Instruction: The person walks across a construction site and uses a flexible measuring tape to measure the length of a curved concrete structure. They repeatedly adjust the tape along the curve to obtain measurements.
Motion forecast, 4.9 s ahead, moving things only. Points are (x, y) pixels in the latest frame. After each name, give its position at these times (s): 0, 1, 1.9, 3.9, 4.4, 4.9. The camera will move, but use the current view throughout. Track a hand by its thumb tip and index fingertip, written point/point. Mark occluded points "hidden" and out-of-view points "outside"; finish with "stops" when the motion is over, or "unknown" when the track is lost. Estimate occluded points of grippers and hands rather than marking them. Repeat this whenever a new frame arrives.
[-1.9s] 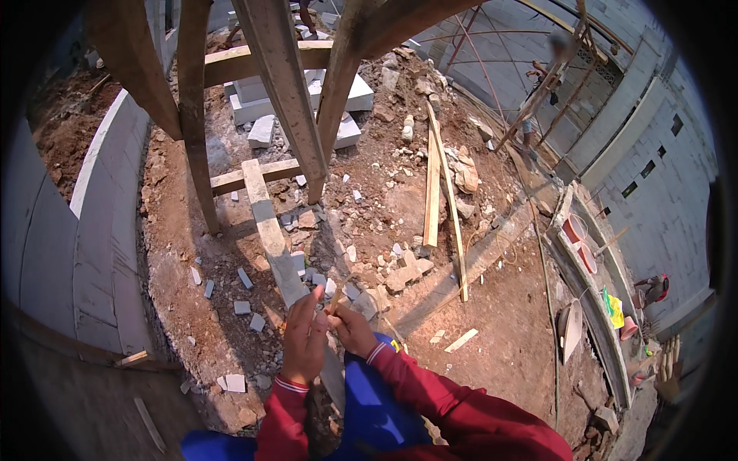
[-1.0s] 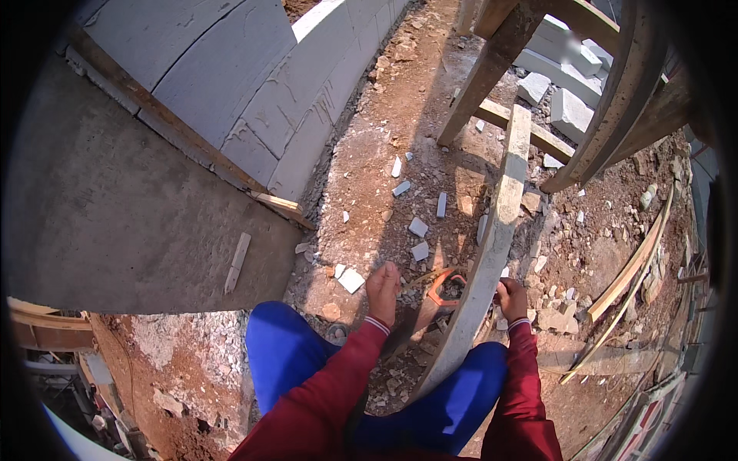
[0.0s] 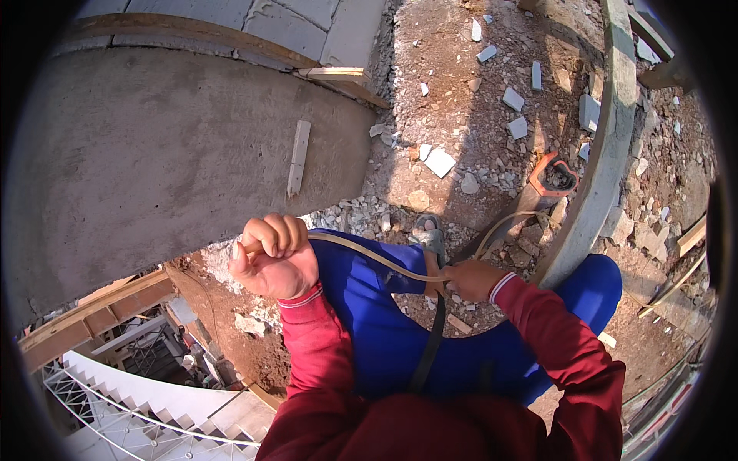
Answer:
translucent yellowish flexible hose: (392, 265) (376, 243) (341, 158) (296, 213) (345, 213) (272, 235)
left hand: (232, 246)/(272, 255) (200, 258)/(235, 258) (139, 273)/(166, 256) unknown
right hand: (454, 289)/(451, 282) (463, 271)/(460, 250) (464, 245)/(464, 229) (447, 229)/(451, 219) (441, 216)/(444, 211) (448, 228)/(445, 211)

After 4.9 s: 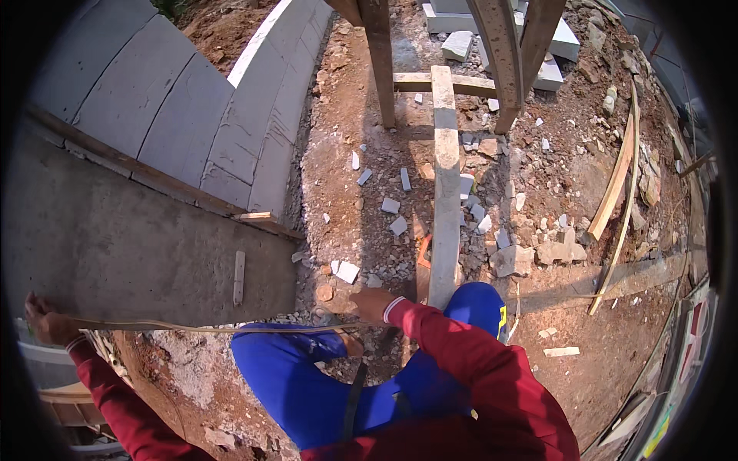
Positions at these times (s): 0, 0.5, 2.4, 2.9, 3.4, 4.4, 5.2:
translucent yellowish flexible hose: (231, 330) (228, 281) (326, 320) (391, 286) (289, 329) (209, 294) (203, 315)
right hand: (356, 313)/(354, 302) (275, 321)/(265, 280) (528, 285)/(525, 284) (566, 286)/(572, 285) unknown

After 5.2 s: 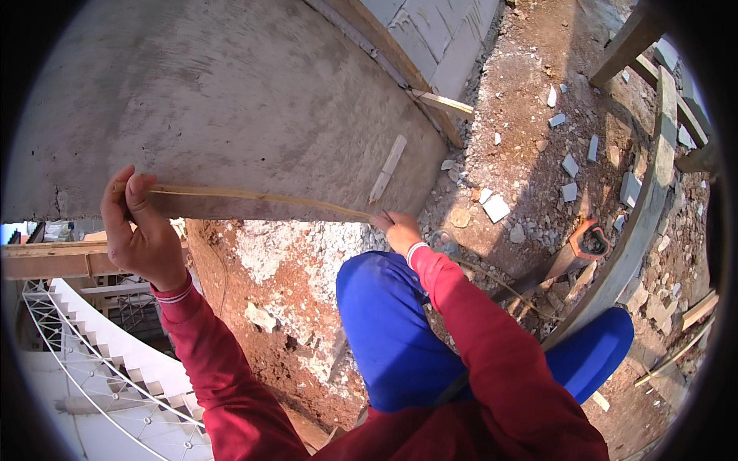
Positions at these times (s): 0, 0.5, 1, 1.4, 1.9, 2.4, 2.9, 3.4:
translucent yellowish flexible hose: (323, 205) (321, 201) (313, 199) (303, 200) (304, 202) (303, 193) (306, 201) (304, 201)
left hand: (131, 178)/(130, 166) (125, 166)/(119, 161) (116, 189)/(113, 182) (110, 192)/(106, 186) (118, 188)/(105, 187) (193, 179)/(113, 182) (190, 184)/(171, 169) (225, 179)/(175, 168)

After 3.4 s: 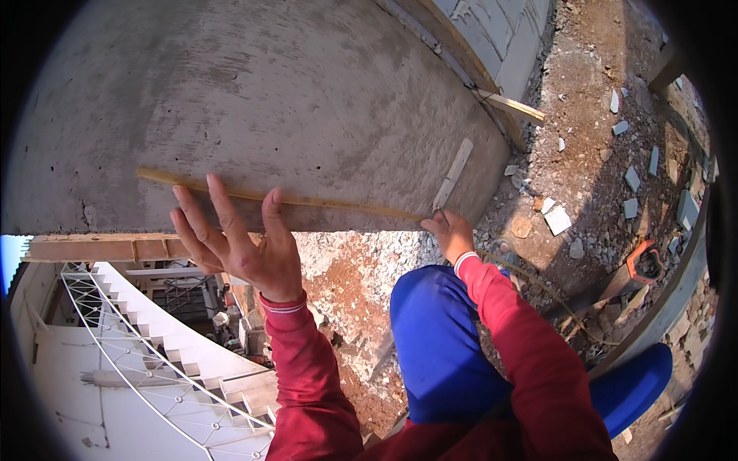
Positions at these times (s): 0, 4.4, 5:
translucent yellowish flexible hose: (363, 207) (432, 73) (409, 49)
left hand: (275, 187)/(217, 176) outside outside
right hand: (423, 222)/(438, 226) (459, 115)/(459, 90) (468, 108)/(471, 119)

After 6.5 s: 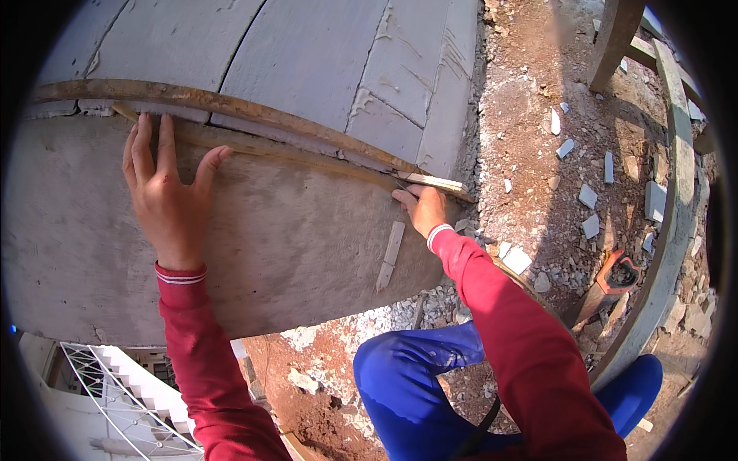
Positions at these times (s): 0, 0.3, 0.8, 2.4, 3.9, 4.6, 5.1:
translucent yellowish flexible hose: (340, 168) (347, 174) (355, 174) (333, 182) (306, 164) (293, 159) (294, 157)
small metal nail: (402, 187) (401, 190) (404, 190) hidden (326, 168) (305, 173) (304, 168)
left hand: (219, 145)/(168, 117) (227, 139)/(171, 115) (226, 145)/(177, 121) (232, 151)/(189, 134) (230, 150)/(191, 133) (235, 151)/(194, 131) (241, 151)/(199, 134)
right hand: (395, 192)/(404, 199) (394, 193)/(404, 196) (399, 195)/(403, 194) (374, 204)/(373, 184) (320, 179)/(325, 170) (315, 179)/(315, 173) (317, 176)/(316, 168)

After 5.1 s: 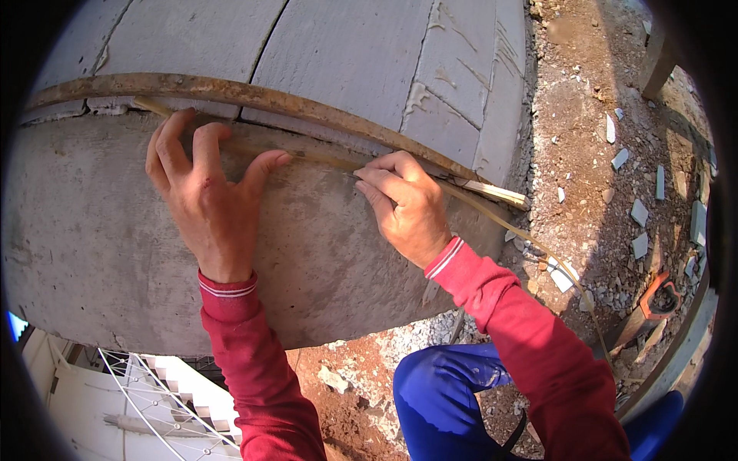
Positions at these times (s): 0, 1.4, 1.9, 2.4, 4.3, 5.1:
translucent yellowish flexible hose: (340, 164) hidden (442, 193) (444, 193) (508, 214) (447, 192)
small metal nail: (352, 175) (339, 172) (336, 172) (334, 171) hidden (334, 170)
right hand: (366, 184)/(365, 176) (357, 181)/(357, 174) (350, 177)/(353, 176) (351, 173)/(352, 177) (347, 164)/(354, 169) (346, 165)/(351, 175)

